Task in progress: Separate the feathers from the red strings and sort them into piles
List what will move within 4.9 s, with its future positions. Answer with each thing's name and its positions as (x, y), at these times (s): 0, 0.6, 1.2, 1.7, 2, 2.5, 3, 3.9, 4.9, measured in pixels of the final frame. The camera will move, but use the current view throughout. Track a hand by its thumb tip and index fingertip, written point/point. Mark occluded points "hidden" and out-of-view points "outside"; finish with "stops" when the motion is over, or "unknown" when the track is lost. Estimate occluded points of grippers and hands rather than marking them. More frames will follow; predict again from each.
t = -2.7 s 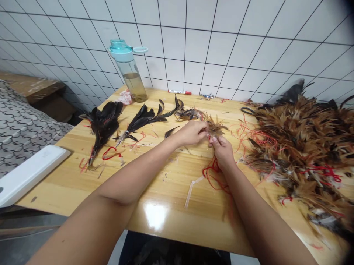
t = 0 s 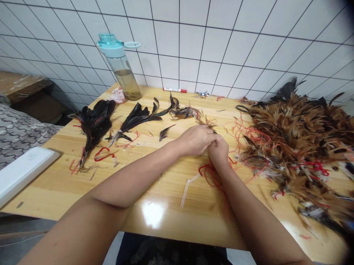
small brown feather bunch: (209, 126) (191, 136) (215, 124) stops
left hand: (211, 142)/(212, 143) (195, 135)/(196, 137) (209, 136)/(206, 137) (210, 132)/(206, 134) (208, 135)/(207, 133) (208, 133)/(209, 133) (209, 137)/(209, 134) (206, 134)/(208, 135) (203, 133)/(210, 134)
right hand: (212, 138)/(207, 141) (198, 143)/(198, 150) (208, 136)/(211, 138) (204, 138)/(207, 138) (204, 138)/(207, 140) (204, 138)/(209, 141) (203, 138)/(206, 138) stops

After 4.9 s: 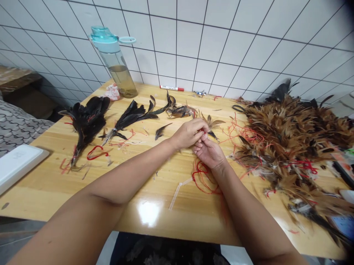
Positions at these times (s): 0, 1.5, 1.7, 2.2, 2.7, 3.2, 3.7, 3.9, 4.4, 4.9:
small brown feather bunch: (210, 125) (209, 130) (209, 130) (209, 131) (202, 136) (201, 138) (201, 138) (201, 137) (204, 134) (204, 134)
short red string: (202, 132) (200, 135) (201, 135) (198, 135) (196, 135) (197, 138) (198, 138) (199, 137) (196, 135) (186, 139)
left hand: (200, 132)/(206, 133) (202, 133)/(203, 132) (203, 133)/(202, 131) (202, 132)/(201, 129) (197, 134)/(197, 133) (198, 138)/(198, 138) (198, 136)/(199, 135) (198, 135)/(198, 136) (193, 133)/(195, 135) (196, 130)/(195, 130)
right hand: (200, 134)/(203, 137) (200, 137)/(202, 141) (201, 136)/(201, 142) (198, 135)/(196, 144) (204, 133)/(205, 135) (199, 138)/(199, 138) (200, 138)/(200, 139) (202, 136)/(203, 137) (206, 133)/(209, 136) (198, 137)/(199, 138)

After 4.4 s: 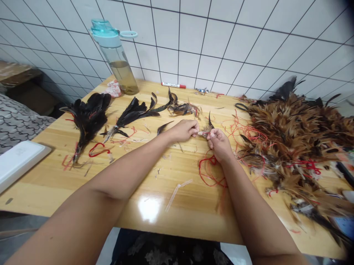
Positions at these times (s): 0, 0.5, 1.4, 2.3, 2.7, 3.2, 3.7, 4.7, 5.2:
small brown feather bunch: (206, 132) (206, 133) (201, 137) (201, 132) (206, 126) (208, 124) (207, 123) (278, 178) hidden
short red string: (199, 133) (188, 138) (183, 138) (180, 139) (184, 138) hidden hidden (199, 124) (176, 140)
left hand: (195, 132)/(197, 133) (199, 128)/(197, 128) (194, 126)/(195, 128) (201, 128)/(195, 128) (201, 136)/(197, 129) (206, 134)/(205, 124) (204, 130)/(205, 122) (198, 127)/(202, 127) (206, 159)/(209, 158)
right hand: (208, 131)/(211, 134) (200, 136)/(201, 137) (200, 141)/(204, 147) (198, 140)/(197, 146) (198, 139)/(198, 143) (201, 135)/(201, 137) (206, 134)/(204, 138) (283, 179)/(286, 183) (249, 169)/(247, 168)

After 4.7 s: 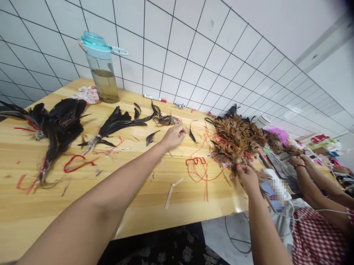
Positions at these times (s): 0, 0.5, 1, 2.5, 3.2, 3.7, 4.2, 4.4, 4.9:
short red string: (183, 132) (164, 147) stops
long looped red string: (199, 169) (199, 169) (197, 161) (193, 159) (192, 164) stops
clump of mixed dark and brown feathers: (165, 119) (165, 119) (165, 119) (165, 119) (165, 119) (169, 118) (181, 127) (177, 126) (177, 126)
left hand: (183, 135)/(186, 134) (191, 160)/(192, 159) (200, 145)/(198, 145) (178, 128)/(178, 128) (169, 143)/(171, 141) (163, 114)/(161, 110) (173, 126)/(174, 126) (160, 118)/(162, 117) (159, 128)/(160, 128)
right hand: (237, 166)/(239, 169) (220, 162)/(218, 162) (196, 160)/(196, 156) (194, 150)/(199, 143) (183, 138)/(183, 132) (180, 137)/(177, 133) (180, 137)/(176, 136) (184, 135)/(182, 134) (181, 135)/(179, 135)

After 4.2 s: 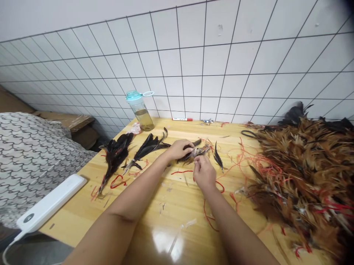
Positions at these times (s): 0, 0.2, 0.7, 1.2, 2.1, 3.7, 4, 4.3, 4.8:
clump of mixed dark and brown feathers: (194, 152) (179, 157) stops
curved dark brown feather: hidden hidden hidden (174, 130) (190, 141) hidden hidden (199, 142) (197, 142)
slim black feather bundle: (147, 147) (147, 147) (147, 147) (147, 147) (147, 147) (147, 147) (144, 148) (152, 149) (163, 145)
left hand: (192, 148)/(194, 147) (178, 141)/(180, 140) (179, 151)/(180, 151) (179, 141)/(178, 144) (190, 155)/(187, 156) (159, 139)/(163, 138) (167, 146)/(169, 145) (169, 138)/(171, 138) (163, 142)/(161, 140)
right hand: (198, 162)/(195, 161) (203, 159)/(202, 158) (199, 160)/(198, 159) (196, 160)/(196, 161) (191, 161)/(189, 159) unknown

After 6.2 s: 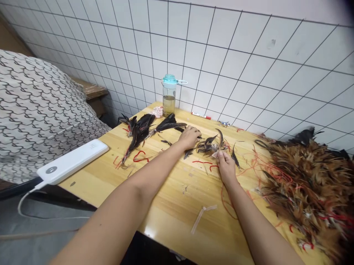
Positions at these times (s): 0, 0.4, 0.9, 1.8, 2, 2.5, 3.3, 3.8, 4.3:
single black feather: hidden hidden hidden hidden hidden (215, 141) (216, 141) (209, 126) (206, 123)
left hand: (200, 140)/(201, 138) (208, 139)/(209, 141) (210, 154)/(210, 151) (212, 148)/(212, 151) (212, 149)/(213, 152) (213, 139)/(214, 139) (223, 154)/(218, 153) (214, 138)/(210, 138) (210, 134)/(205, 136)

